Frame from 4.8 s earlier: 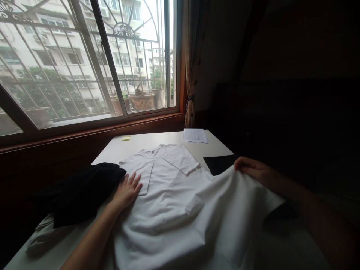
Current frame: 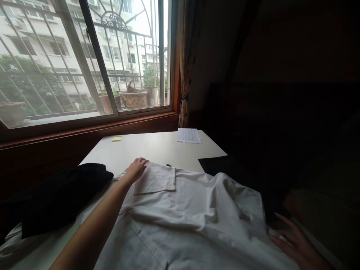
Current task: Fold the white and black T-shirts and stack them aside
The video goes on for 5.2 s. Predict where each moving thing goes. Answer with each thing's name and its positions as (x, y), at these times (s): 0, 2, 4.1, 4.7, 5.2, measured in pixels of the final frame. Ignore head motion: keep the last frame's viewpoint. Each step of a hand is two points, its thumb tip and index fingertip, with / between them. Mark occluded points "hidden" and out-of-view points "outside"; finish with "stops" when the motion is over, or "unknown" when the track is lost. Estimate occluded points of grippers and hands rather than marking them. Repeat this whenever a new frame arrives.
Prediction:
white T-shirt: (186, 214) (182, 197) (179, 222) (179, 209) (179, 207)
left hand: (145, 166)/(149, 161) (127, 153)/(128, 153) outside/(93, 262) (144, 165)/(147, 164) (156, 163)/(155, 164)
right hand: (272, 231)/(276, 214) (219, 141)/(219, 138) (230, 212)/(230, 215) (221, 167)/(223, 167) (224, 169)/(226, 169)

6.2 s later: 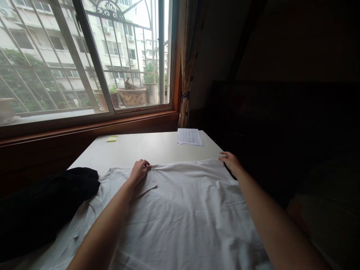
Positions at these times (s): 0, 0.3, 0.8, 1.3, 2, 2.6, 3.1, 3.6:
left hand: (150, 167)/(150, 167) (150, 167)/(150, 167) (151, 166)/(150, 166) (176, 174)/(174, 164) (175, 169)/(170, 161) (176, 170)/(171, 161) (151, 172)/(150, 165) (120, 175)/(119, 167)
right hand: (220, 157)/(220, 154) (219, 159)/(220, 158) (222, 156)/(221, 154) (209, 157)/(207, 154) (210, 167)/(213, 161) (213, 167)/(210, 165) (213, 168)/(211, 165) (210, 167)/(210, 162)

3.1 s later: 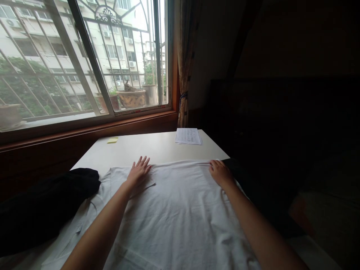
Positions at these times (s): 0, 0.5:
left hand: (150, 171)/(149, 165) (120, 174)/(119, 167)

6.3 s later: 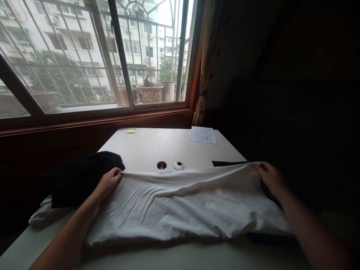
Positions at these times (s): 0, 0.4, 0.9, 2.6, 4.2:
white T-shirt: (188, 205) (186, 205) (187, 204) (175, 201) (182, 227)
left hand: (122, 174)/(122, 174) (124, 174)/(125, 173) (144, 175)/(142, 176) (102, 240)/(109, 231) unknown
right hand: (253, 164)/(253, 164) (245, 161)/(248, 162) unknown

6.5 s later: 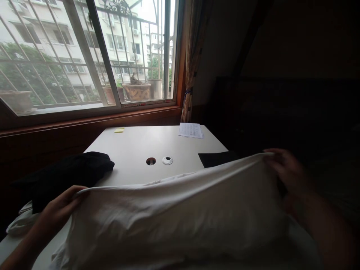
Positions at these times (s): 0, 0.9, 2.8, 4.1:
white T-shirt: (180, 218) (168, 215) (158, 214) (157, 217)
left hand: (91, 191)/(91, 190) (133, 187)/(132, 183) unknown
right hand: (264, 158)/(265, 152) (199, 169)/(195, 166) (255, 218)/(254, 212) (253, 226)/(257, 227)

